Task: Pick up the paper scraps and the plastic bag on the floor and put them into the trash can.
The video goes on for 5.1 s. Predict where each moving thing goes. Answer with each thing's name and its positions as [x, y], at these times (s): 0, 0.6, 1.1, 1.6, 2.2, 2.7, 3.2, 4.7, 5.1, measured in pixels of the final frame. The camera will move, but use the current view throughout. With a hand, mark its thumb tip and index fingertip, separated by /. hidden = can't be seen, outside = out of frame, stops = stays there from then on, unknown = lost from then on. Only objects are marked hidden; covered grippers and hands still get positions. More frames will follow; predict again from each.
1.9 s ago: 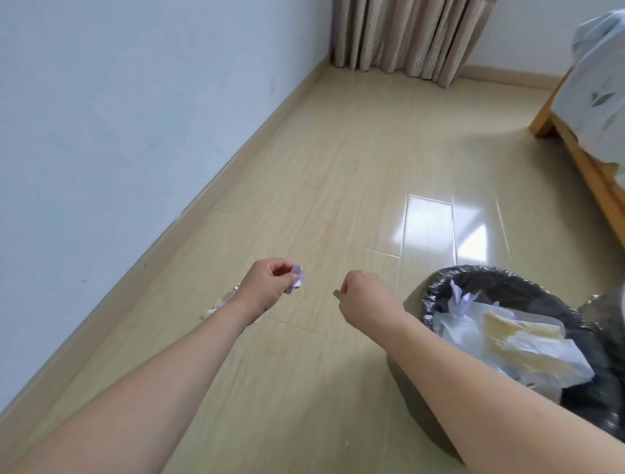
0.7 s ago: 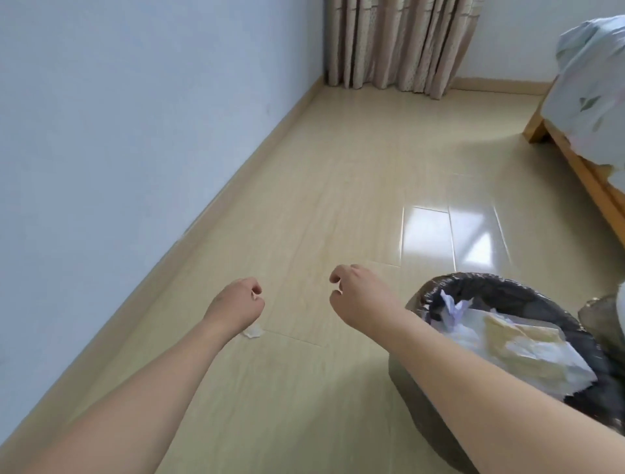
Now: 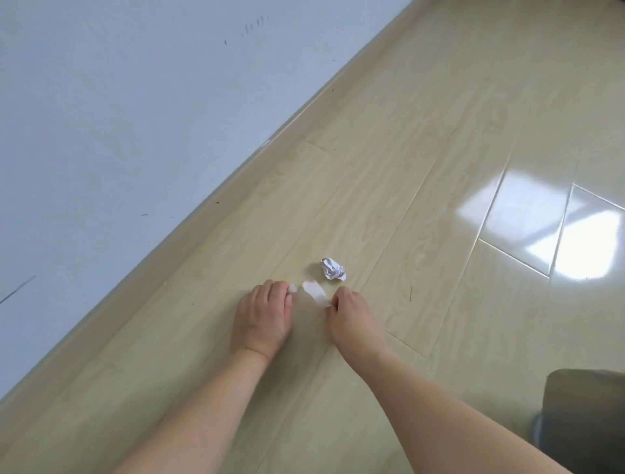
crumpled translucent white plastic piece: [291, 288] [377, 288] hidden hidden hidden hidden hidden hidden hidden
thin white tissue strip: [316, 293] [548, 291] outside outside stops
crumpled printed paper ball: [333, 269] [333, 269] [333, 269] [336, 271] [340, 274] [341, 287] [506, 316] [395, 410] [436, 391]
left hand: [287, 295]/[286, 297] [379, 292]/[376, 312] outside [499, 305]/[505, 295] [335, 275]/[335, 263] [328, 289]/[327, 294] [488, 319]/[480, 324] [393, 416]/[382, 419] [437, 401]/[422, 409]
right hand: [338, 303]/[336, 305] [593, 325]/[611, 358] outside outside [395, 326]/[395, 307] [403, 348]/[408, 324] [596, 406]/[579, 367] outside outside

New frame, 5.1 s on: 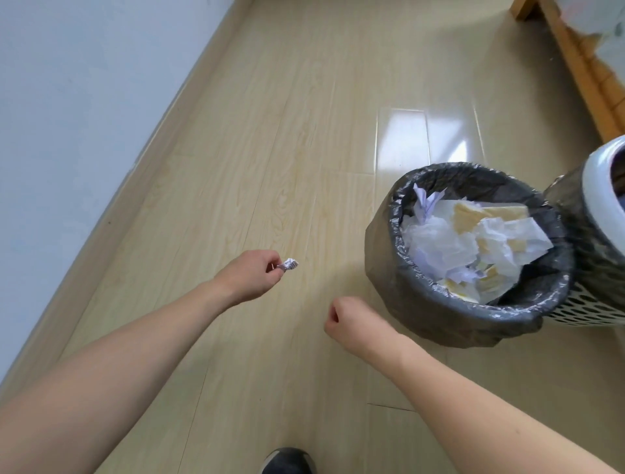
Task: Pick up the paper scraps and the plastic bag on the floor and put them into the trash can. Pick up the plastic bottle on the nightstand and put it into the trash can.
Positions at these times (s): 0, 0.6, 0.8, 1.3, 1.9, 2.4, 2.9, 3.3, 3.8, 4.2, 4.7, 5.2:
crumpled printed paper ball: [288, 264] [479, 201] [444, 280] [444, 280] [444, 280] hidden hidden hidden hidden hidden hidden hidden
left hand: [283, 266]/[277, 275] [478, 198]/[467, 204] [469, 232]/[455, 236] [458, 214]/[454, 211] [453, 149]/[443, 141] unknown
right hand: [336, 320]/[340, 324] [528, 208]/[547, 221] [538, 203]/[549, 214] [538, 199]/[520, 211] [536, 159]/[537, 130] unknown

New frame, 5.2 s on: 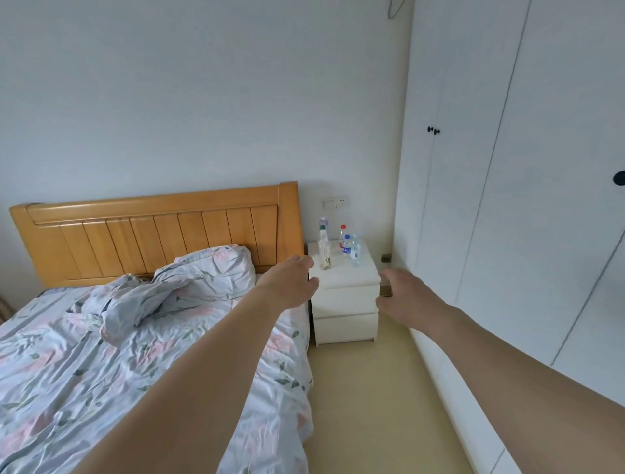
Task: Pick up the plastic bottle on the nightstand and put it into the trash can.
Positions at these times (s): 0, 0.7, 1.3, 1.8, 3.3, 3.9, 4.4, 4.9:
clear bottle with white cap and cream label: [324, 252] [324, 252] [324, 252] [320, 244] outside hidden hidden hidden
pale blue bottle: [355, 251] [355, 251] [355, 251] [345, 245] outside hidden hidden hidden
left hand: [316, 275]/[312, 261] [325, 205]/[322, 201] [324, 223]/[324, 221] [322, 228]/[318, 228] outside unknown
right hand: [379, 298]/[378, 272] [372, 211]/[372, 204] [349, 227]/[351, 224] [345, 231]/[346, 230] outside unknown

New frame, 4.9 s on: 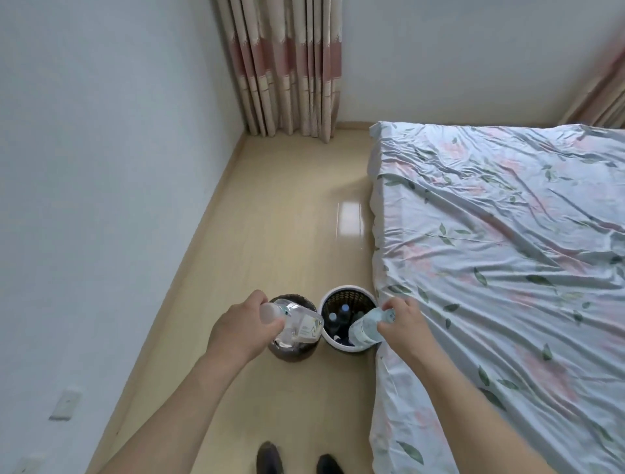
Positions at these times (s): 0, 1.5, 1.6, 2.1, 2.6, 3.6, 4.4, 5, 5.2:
clear bottle with white cap and cream label: [296, 321] [339, 314] stops
pale blue bottle: [369, 327] [353, 312] [352, 317] [352, 321] [352, 321] hidden hidden hidden hidden
left hand: [282, 314]/[267, 309] [340, 328]/[343, 319] [342, 321]/[344, 313] [342, 292]/[343, 282] [432, 260]/[445, 241] unknown
right hand: [384, 321]/[382, 308] [356, 314]/[357, 310] [356, 318]/[356, 312] [368, 305]/[374, 295] [460, 310]/[482, 294] unknown

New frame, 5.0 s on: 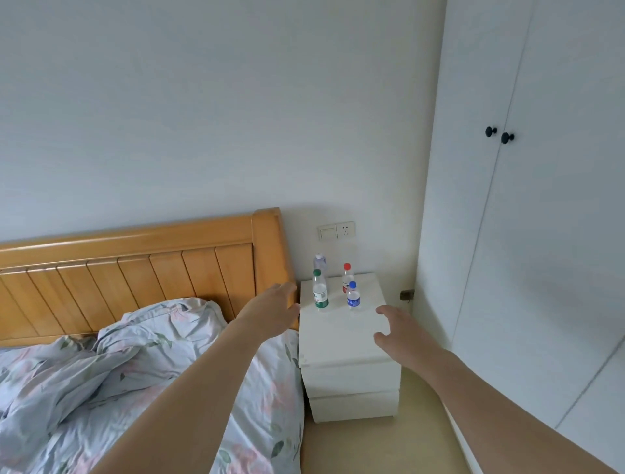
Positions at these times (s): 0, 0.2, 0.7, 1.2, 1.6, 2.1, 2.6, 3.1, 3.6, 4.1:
green-capped bottle: [320, 290] [320, 290] [320, 290] [323, 287] [321, 273] [262, 289] outside hidden hidden hidden
red-capped bottle: [348, 278] [348, 278] [348, 278] [346, 276] [346, 265] [277, 267] outside hidden hidden hidden
left hand: [300, 301]/[297, 283] [310, 278]/[309, 266] [315, 262]/[313, 259] [321, 273]/[320, 272] [317, 262]/[314, 261] [252, 283]/[244, 285] outside unknown
right hand: [379, 332]/[376, 307] [375, 300]/[374, 283] [350, 260]/[351, 256] [345, 265]/[345, 262] [346, 255]/[346, 253] [275, 256]/[273, 252] outside unknown

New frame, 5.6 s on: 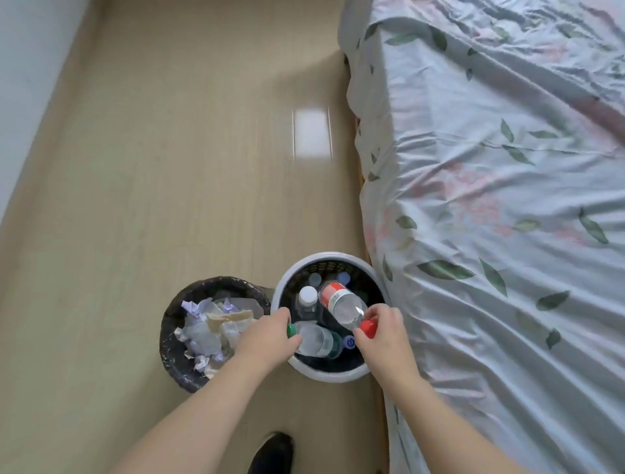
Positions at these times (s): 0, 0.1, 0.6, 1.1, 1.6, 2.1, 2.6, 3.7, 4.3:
red-capped bottle: [345, 306] [345, 312] [332, 315] [332, 315] [332, 315] hidden hidden hidden hidden
left hand: [298, 330]/[289, 326] [298, 320]/[290, 314] [298, 316]/[292, 296] outside unknown
right hand: [358, 329]/[363, 317] [360, 334]/[361, 321] [353, 346]/[358, 324] outside unknown

